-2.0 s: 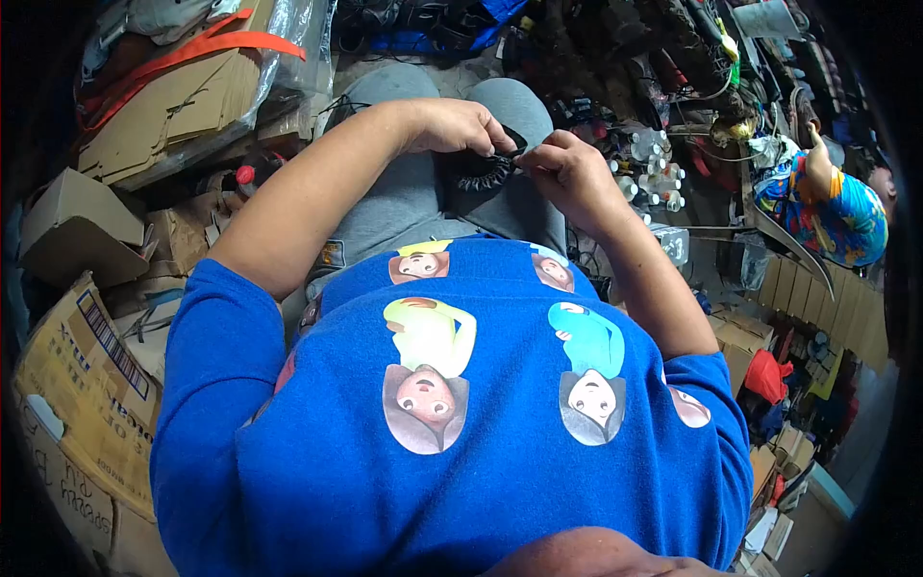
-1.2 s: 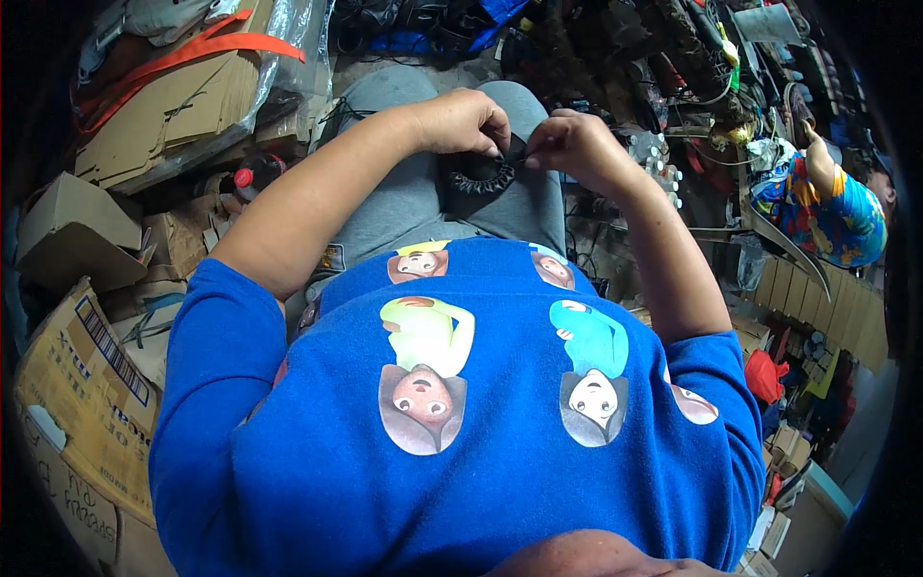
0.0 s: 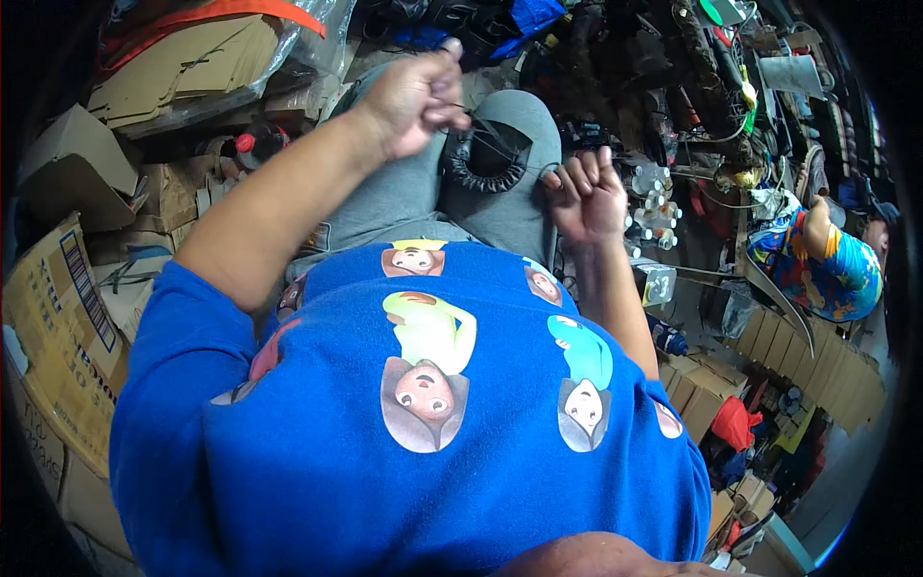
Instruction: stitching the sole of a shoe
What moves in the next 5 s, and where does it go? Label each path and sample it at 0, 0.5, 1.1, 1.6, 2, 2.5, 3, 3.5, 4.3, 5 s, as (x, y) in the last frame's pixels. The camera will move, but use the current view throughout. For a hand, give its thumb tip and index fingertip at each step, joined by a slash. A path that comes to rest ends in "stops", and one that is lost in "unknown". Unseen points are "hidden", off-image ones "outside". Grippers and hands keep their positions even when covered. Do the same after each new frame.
black leather shoe: (483, 157) (483, 157) (485, 156) (462, 119) (465, 100) (475, 119) (465, 131) stops
black stitching thread: (505, 153) (505, 153) (361, 106) (338, 112) (326, 98) (474, 162) (393, 188) (397, 183) (397, 185) (399, 190)
metal sewing needle: hidden hidden hidden hidden (527, 112) (508, 123) (523, 128) (540, 134) (502, 134) (509, 134)
left hand: (439, 34)/(430, 73) (324, 65)/(334, 47) (449, 191)/(468, 171) (463, 168)/(462, 161) (447, 127)/(461, 118) (424, 145)/(432, 121) (498, 117)/(503, 108) (496, 118)/(495, 117) (488, 117)/(502, 120) (485, 127)/(503, 124)
right hand: (611, 147)/(596, 182) (618, 202)/(619, 184) (503, 147)/(520, 131) (499, 154)/(525, 164) (521, 130)/(525, 140) (518, 132)/(514, 125) (502, 140)/(512, 141) (554, 151)/(554, 148) (523, 151)/(515, 141) (523, 142)/(513, 136)

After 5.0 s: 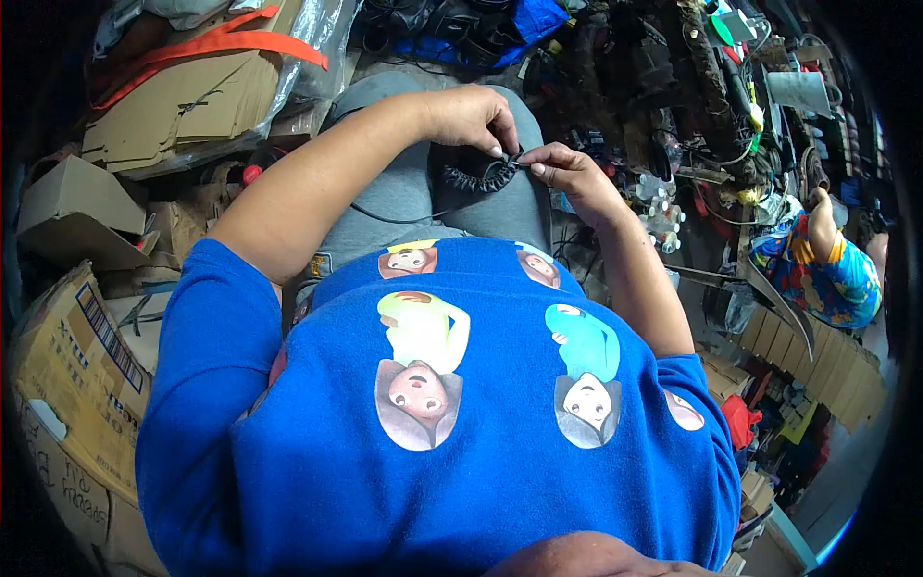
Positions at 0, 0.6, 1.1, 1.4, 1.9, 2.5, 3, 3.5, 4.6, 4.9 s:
black leather shoe: (476, 163) (479, 156) (479, 156) (479, 156) (480, 160) (477, 165) (482, 164) (481, 157) (467, 155) (459, 149)
black stitching thread: (411, 221) (436, 217) (370, 110) (359, 111) (360, 109) (363, 106) (363, 108) (520, 157) (517, 156) (521, 144)
metal sewing needle: (518, 163) (509, 163) (502, 162) (504, 165) (505, 163) (499, 163) (498, 159) (481, 155) (453, 147) (444, 145)
metal sewing needle: hidden hidden (460, 181) (490, 146) (489, 158) (488, 160) (506, 161) (524, 163) (610, 142) (635, 137)
left hand: (494, 157)/(511, 153) (377, 225)/(397, 200) (424, 181)/(452, 171) (464, 150)/(478, 142) (462, 150)/(480, 150) (477, 156)/(490, 150) (482, 163)/(483, 151) (457, 155)/(457, 152) (431, 148)/(439, 143) (410, 142)/(413, 134)
right hand: (531, 171)/(521, 164) (529, 182)/(518, 166) (527, 199)/(510, 174) (530, 194)/(514, 172) (532, 177)/(513, 163) (526, 179)/(509, 161) (513, 175)/(506, 160) (535, 170)/(535, 168) (553, 172)/(554, 169) (652, 142)/(646, 139)

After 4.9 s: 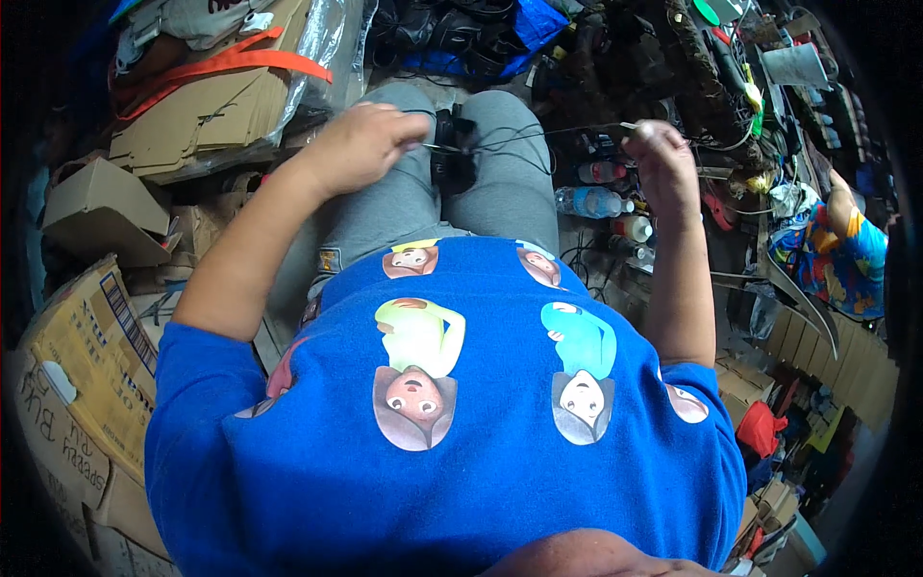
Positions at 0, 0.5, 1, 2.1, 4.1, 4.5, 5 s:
black leather shoe: (454, 150) (459, 155) (447, 171) (464, 166) stops
black stitching thread: (512, 140) (414, 114) (504, 163) (354, 112) (354, 120) (532, 165) (539, 188)
metal sewing needle: (627, 125) (483, 144) hidden (509, 143) (508, 169) hidden hidden
left hand: (407, 146)/(410, 138) (433, 164)/(436, 159) (436, 113)/(439, 128) (492, 150)/(499, 141) (472, 163)/(478, 146) (397, 93)/(384, 121) (389, 46)/(388, 77)
right hand: (645, 128)/(640, 127) (479, 154)/(499, 154) (568, 78)/(522, 71) (533, 148)/(524, 136) (520, 174)/(521, 169) (648, 185)/(633, 187) (609, 244)/(607, 261)

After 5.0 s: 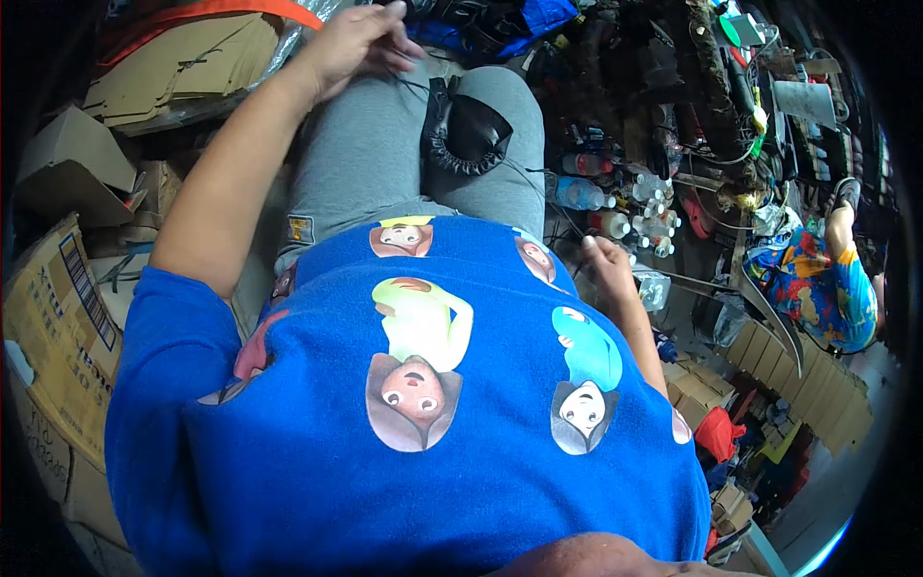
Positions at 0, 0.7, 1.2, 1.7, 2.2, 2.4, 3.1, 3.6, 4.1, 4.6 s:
black leather shoe: (466, 133) (466, 133) (461, 147) (461, 145) (461, 142) (460, 144) (482, 152) (471, 149) stops
black stitching thread: (531, 173) (524, 169) (516, 167) (404, 135) (405, 135) (403, 135) (419, 148) stops
metal sewing needle: hidden (578, 135) (541, 142) (499, 152) (507, 155) (494, 144) (525, 158) (513, 150) stops
left hand: (399, 6)/(392, 38) (493, 113)/(493, 105) (491, 136)/(484, 122) (483, 134)/(496, 135) (482, 133)/(499, 133) (481, 133)/(498, 133) (497, 146)/(515, 143) (488, 142)/(501, 136) stops
right hand: (591, 238)/(585, 255) (591, 153)/(594, 149) (539, 189)/(556, 195) (527, 166)/(513, 152) (517, 170)/(511, 154) (515, 160)/(506, 150) (538, 163)/(529, 158) (523, 155)/(516, 149) (532, 164)/(520, 148) (524, 160)/(516, 155)

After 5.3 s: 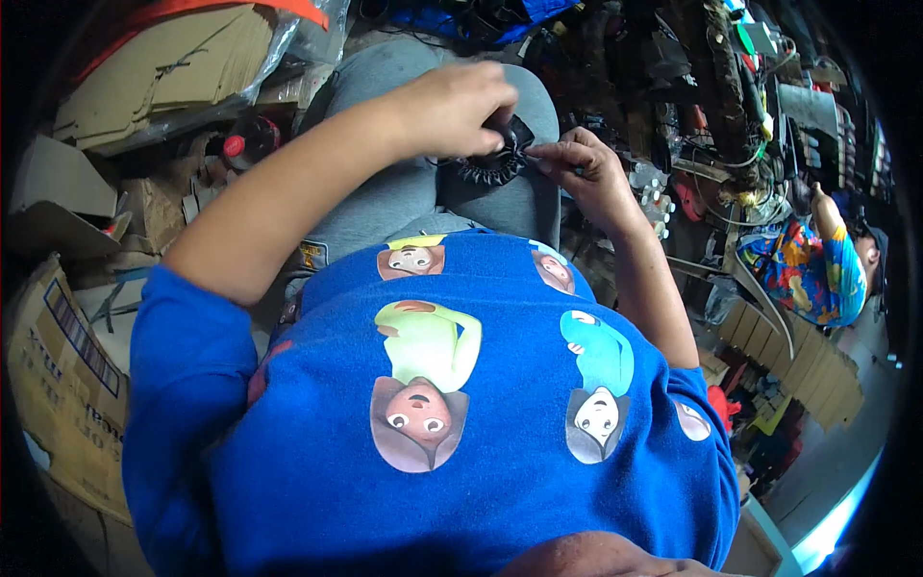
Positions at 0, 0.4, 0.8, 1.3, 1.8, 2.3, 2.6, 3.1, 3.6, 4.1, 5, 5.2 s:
black leather shoe: (493, 156) (521, 153) (521, 153) (510, 153) (510, 154) (510, 154) (510, 158) (513, 155) (518, 157) (520, 157) (497, 155) (497, 155)
black stitching thread: (469, 163) (506, 158) (468, 133) (356, 81) (356, 80) (377, 72) (376, 73) (377, 76) (538, 164) (543, 163) (552, 161) (564, 179)
metal sewing needle: hidden hidden hidden (499, 146) (503, 152) (500, 151) (514, 153) (536, 155) (550, 160) hidden hidden hidden
metal sewing needle: (522, 154) (536, 167) (526, 170) (516, 158) (517, 158) (517, 157) (515, 153) hidden hidden hidden hidden hidden
left hand: (491, 148)/(495, 128) (465, 137)/(450, 130) (377, 99)/(434, 80) (471, 141)/(486, 140) (475, 147)/(491, 145) (479, 146)/(494, 138) (488, 153)/(486, 139) (477, 143)/(477, 135) (498, 148)/(498, 143) (494, 148)/(501, 142) (323, 81)/(327, 82) (494, 101)/(509, 124)
right hand: (541, 168)/(533, 153) (562, 186)/(543, 165) (543, 194)/(529, 167) (550, 168)/(528, 155) (543, 170)/(524, 154) (536, 175)/(522, 155) (527, 163)/(520, 148) (545, 161)/(545, 158) (557, 175)/(556, 163) (585, 127)/(589, 124) (630, 140)/(618, 139) (636, 95)/(607, 105)

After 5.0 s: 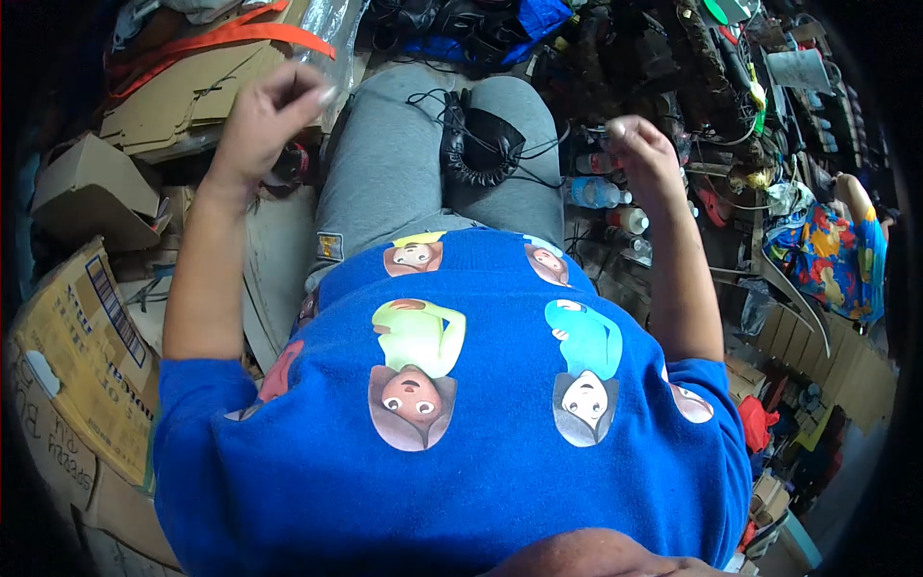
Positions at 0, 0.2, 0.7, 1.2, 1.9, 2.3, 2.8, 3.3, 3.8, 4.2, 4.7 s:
black leather shoe: (480, 144) (480, 144) (480, 144) (488, 160) (479, 161) (478, 163) (472, 169) (478, 166) (483, 156) (472, 147) (472, 147)
black stitching thread: (534, 153) (526, 155) (479, 146) (536, 168) (389, 76) (377, 76) (376, 78) (384, 78) (516, 157) (531, 149) (512, 154)
left hand: (325, 101)/(329, 102) (415, 82)/(441, 102) (119, 147)/(113, 145) (495, 148)/(510, 133) (503, 152)/(509, 149) (492, 156)/(512, 155) (484, 158)/(505, 146) (488, 157)/(496, 147) (473, 153)/(475, 136) (447, 121)/(434, 127) (413, 60)/(392, 101)
right hand: (617, 129)/(606, 131) (598, 78)/(573, 92) (698, 234)/(700, 228) (551, 157)/(545, 146) (527, 169)/(523, 158) (535, 177)/(520, 165) (529, 159)/(512, 156) (525, 159)/(526, 150) (533, 139)/(525, 144) (568, 120)/(563, 122) (606, 125)/(598, 162)

